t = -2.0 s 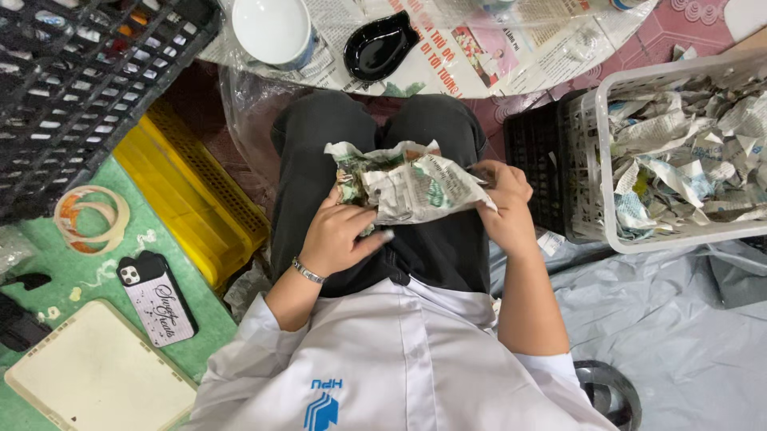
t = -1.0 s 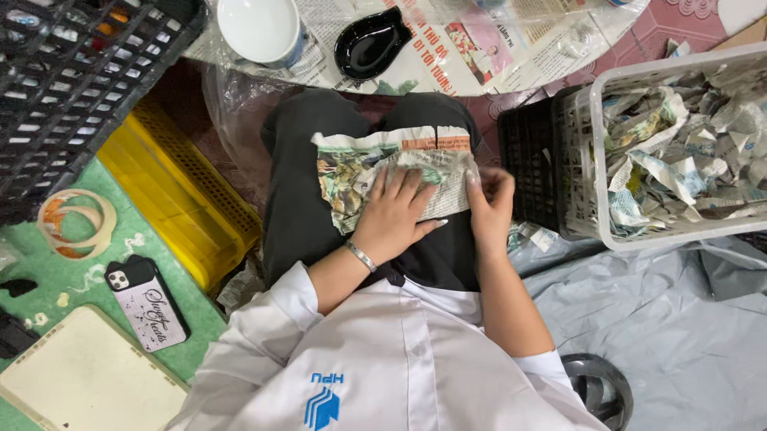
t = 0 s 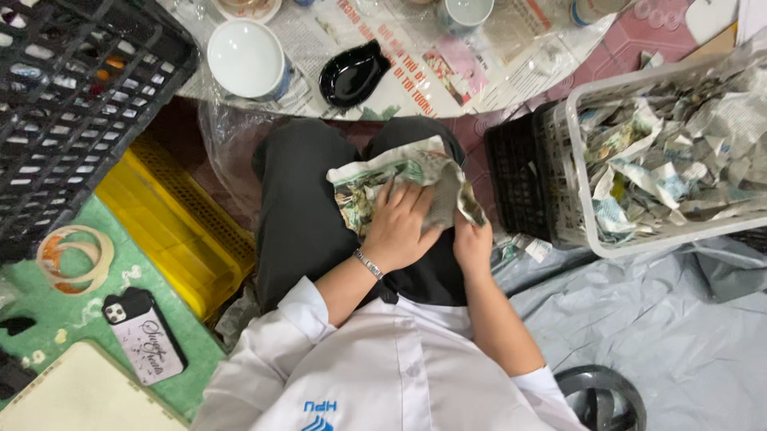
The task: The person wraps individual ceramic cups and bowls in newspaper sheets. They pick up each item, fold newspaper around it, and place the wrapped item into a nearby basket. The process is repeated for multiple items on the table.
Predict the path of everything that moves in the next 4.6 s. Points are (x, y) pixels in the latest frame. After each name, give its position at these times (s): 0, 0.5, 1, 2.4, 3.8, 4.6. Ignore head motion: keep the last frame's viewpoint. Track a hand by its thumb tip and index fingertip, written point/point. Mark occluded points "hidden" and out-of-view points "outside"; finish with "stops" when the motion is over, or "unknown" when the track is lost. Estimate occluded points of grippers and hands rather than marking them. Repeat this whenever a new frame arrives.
newspaper sheet with green and orange print: (405, 182) (410, 183) (390, 182) (410, 180) (412, 207) outside
left hand: (441, 227)/(431, 184) (421, 218)/(419, 173) (401, 210)/(390, 171) (407, 207)/(411, 188) (424, 239)/(423, 170) (446, 6)/outside
right hand: (452, 204)/(456, 183) (428, 229)/(416, 207) (371, 243)/(365, 201) (430, 209)/(416, 196) (426, 228)/(418, 212) outside

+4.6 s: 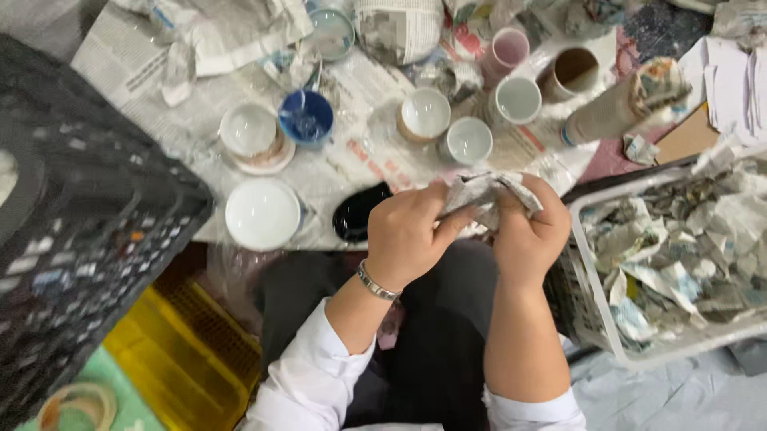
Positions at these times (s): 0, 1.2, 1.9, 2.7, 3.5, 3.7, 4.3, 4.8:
newspaper sheet with blue headline: hidden hidden hidden hidden outside (354, 92) (367, 121) (380, 126)
cream cup with blue emblem: hidden hidden hidden hidden hidden hidden (357, 104) (388, 125)
left hand: (465, 213)/(443, 200) (418, 85)/(420, 69) (402, 96)/(403, 85) (400, 102)/(403, 88) (353, 77)/(343, 49) (325, 100)/(322, 60) (337, 112)/(344, 103) (342, 129)/(349, 115)
right hand: (501, 190)/(502, 181) (514, 172)/(549, 158) unknown

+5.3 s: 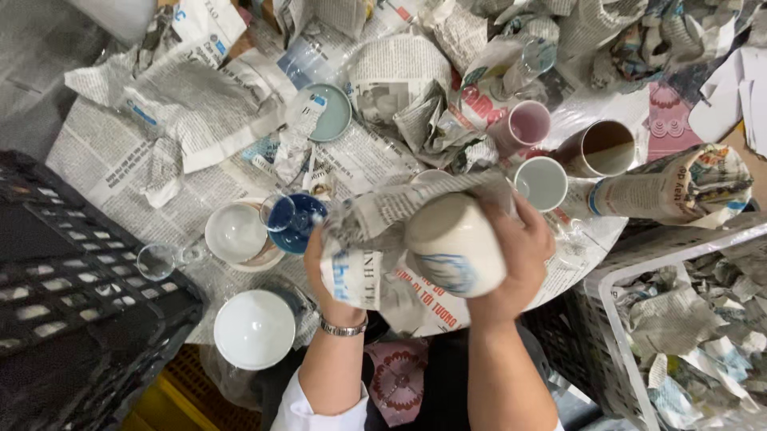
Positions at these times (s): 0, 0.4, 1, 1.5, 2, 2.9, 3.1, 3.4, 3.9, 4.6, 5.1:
newspaper sheet with blue headline: (378, 245) (350, 164) (349, 165) (364, 163) (378, 273) outside outside outside outside outside outside
cream cup with blue emblem: (457, 244) (504, 220) (438, 206) (438, 199) hidden hidden hidden hidden hidden hidden (434, 344)
left hand: (337, 233)/(343, 215) (321, 238)/(316, 224) (322, 236)/(318, 217) (330, 232)/(332, 219) (353, 349)/(355, 303) outside outside outside outside outside outside
right hand: (474, 228)/(492, 204) (522, 217)/(559, 191) (458, 195)/(477, 177) (442, 192)/(463, 173) outside/(446, 399) outside outside outside outside outside outside

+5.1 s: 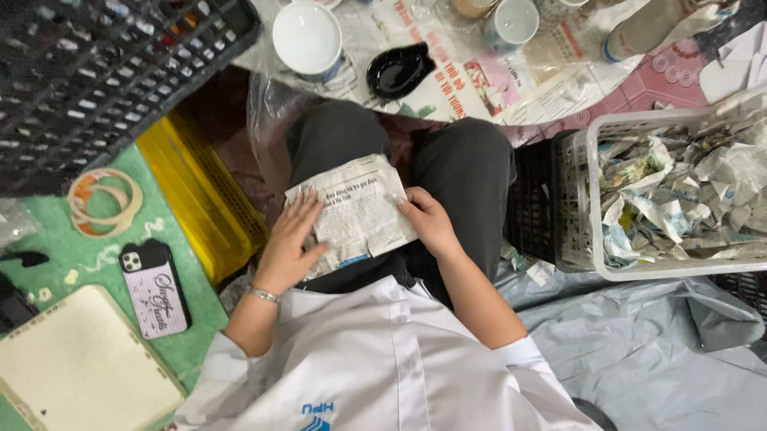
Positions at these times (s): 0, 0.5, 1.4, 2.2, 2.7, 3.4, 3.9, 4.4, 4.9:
newspaper sheet with blue headline: (354, 213) (349, 191) (351, 202) (349, 207) (361, 217) (351, 201) (352, 202) (383, 170) (410, 22)
left hand: (332, 242)/(322, 199) (375, 226)/(347, 185) (355, 228)/(339, 192) (371, 221)/(353, 160) (349, 270)/(346, 232) (335, 233)/(343, 212) (334, 209)/(331, 201) (368, 195)/(338, 145) (408, 4)/outside
right hand: (396, 200)/(395, 207) (373, 244)/(391, 179) (362, 267)/(352, 215) (411, 217)/(383, 195) (378, 238)/(373, 219) (380, 219)/(361, 210) (376, 201)/(392, 208) (405, 193)/(403, 196) (439, 24)/(440, 9)

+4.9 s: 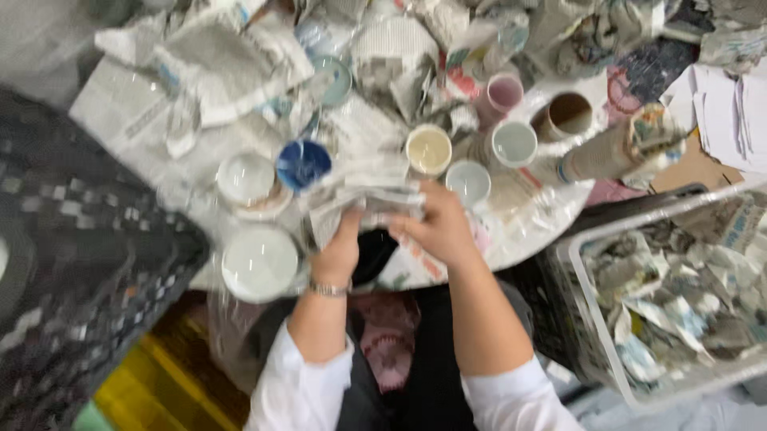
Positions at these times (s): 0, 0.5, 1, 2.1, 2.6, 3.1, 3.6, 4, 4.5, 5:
newspaper sheet with blue headline: (366, 198) (475, 90) (316, 47) stops
large newspaper sheet with colorful ads: (393, 60) (393, 60) (393, 60) (393, 60) (406, 28) (430, 18) (422, 117) (392, 155) (385, 159) (390, 165)
pink ceramic dish: hidden hidden hidden hidden hidden hidden hidden (432, 181) (433, 203) (429, 213)
left hand: (359, 203)/(352, 183) (351, 179)/(361, 162) (398, 170)/(385, 140) (407, 181)/(394, 142) (410, 185)/(398, 146) (409, 188)/(397, 143) (370, 181)/(342, 119) (320, 179)/(339, 160) (326, 189)/(328, 176) (314, 193)/(327, 186)
right hand: (395, 220)/(392, 206) (463, 161)/(478, 153) (433, 153)/(440, 143) (371, 99)/(355, 50) (398, 82)/(392, 51) outside (469, 161)/(494, 123) (451, 187)/(456, 175) (480, 212)/(494, 184) (491, 176)/(455, 158)

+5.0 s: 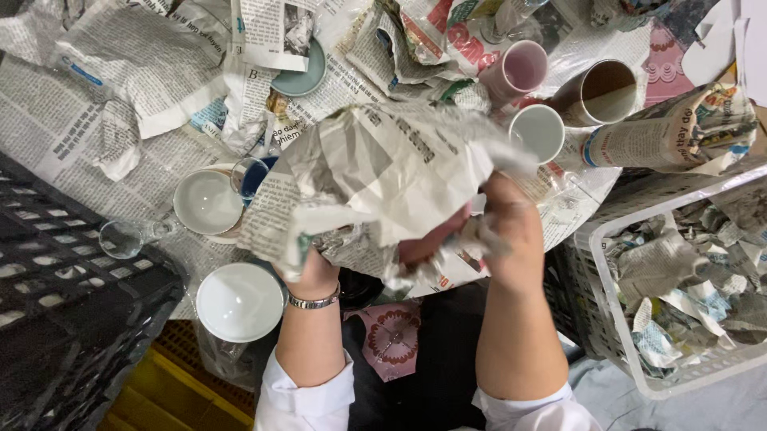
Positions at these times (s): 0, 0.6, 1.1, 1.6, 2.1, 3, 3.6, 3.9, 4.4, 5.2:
large newspaper sheet with colorful ads: (383, 186) (317, 204) (243, 140) (257, 143) (329, 163) outside outside outside (334, 399) outside
pink ceramic dish: (434, 233) (420, 227) (516, 56) (406, 21) hidden hidden hidden hidden hidden hidden
left hand: (297, 208)/(311, 198) (233, 224)/(238, 192) (164, 272)/(160, 236) (169, 272)/(164, 232) (200, 219)/(201, 169) outside outside outside outside outside
right hand: (512, 201)/(464, 169) (466, 197)/(463, 173) (535, 88)/(565, 47) (404, 13)/(433, 3) (455, 205)/(478, 155) outside (442, 422)/(429, 415) (422, 391)/(414, 377) (419, 346)/(407, 342) outside/(447, 409)

